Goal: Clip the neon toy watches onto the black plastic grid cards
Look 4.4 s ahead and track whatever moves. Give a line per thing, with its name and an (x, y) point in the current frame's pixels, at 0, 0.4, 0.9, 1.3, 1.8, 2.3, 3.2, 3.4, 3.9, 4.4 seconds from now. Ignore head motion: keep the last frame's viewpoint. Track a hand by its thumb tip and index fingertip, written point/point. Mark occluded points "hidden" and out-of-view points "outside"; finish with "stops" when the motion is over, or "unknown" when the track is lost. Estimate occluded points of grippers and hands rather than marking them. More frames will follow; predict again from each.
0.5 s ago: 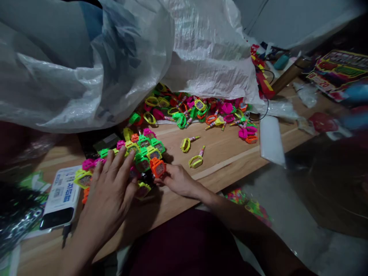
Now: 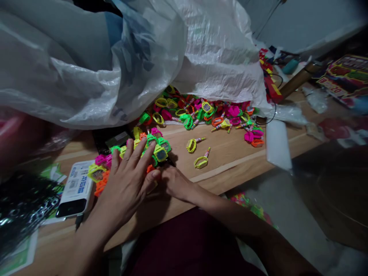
grid card filled with neon toy watches: (131, 165) (131, 167) (133, 165) (131, 165) (130, 166) (128, 168) (125, 167) (126, 169) (127, 168) (124, 169)
orange toy watch: (150, 169) (159, 175) stops
yellow toy watch: (201, 162) (200, 162) (168, 170) (162, 177) (158, 182) (158, 182) (158, 182) (158, 182) (158, 182) hidden
yellow toy watch: (191, 145) (191, 145) (191, 145) (191, 145) (184, 148) (165, 170) stops
yellow toy watch: (225, 123) (225, 123) (225, 123) (225, 123) (225, 123) (225, 123) (222, 129) (201, 142) (171, 170) (166, 173)
orange toy watch: (217, 122) (217, 122) (217, 122) (217, 122) (217, 122) (217, 122) (217, 122) (217, 122) (217, 122) (191, 133)
left hand: (156, 171)/(154, 146) (156, 166)/(153, 144) (154, 165)/(155, 144) (164, 166)/(160, 144) (157, 167)/(154, 145) (155, 167)/(155, 146) (165, 162)/(164, 143) (162, 161)/(163, 141) (161, 160)/(163, 142) (164, 161)/(164, 142)
right hand: (163, 181)/(154, 181) (206, 155)/(201, 156) (169, 178)/(166, 180) (173, 178)/(165, 181) (191, 151)/(189, 149) (173, 177)/(164, 177) (216, 139)/(217, 137) (195, 158)/(198, 151) (175, 178)/(168, 180) (197, 135)/(194, 133)

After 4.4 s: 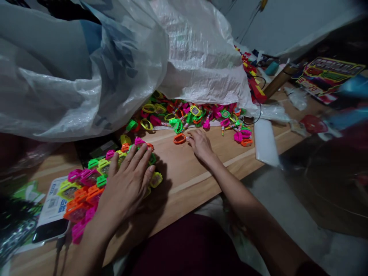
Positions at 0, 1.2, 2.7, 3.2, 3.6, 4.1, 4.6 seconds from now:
grid card filled with neon toy watches: (108, 182) (109, 184) (182, 181) stops
orange toy watch: (180, 139) (156, 173) (181, 213) stops
clear plastic bag: hidden hidden (267, 136) (273, 137) (247, 111) (198, 121) (174, 131)
right hand: (187, 140)/(184, 138) (167, 184)/(152, 180) unknown

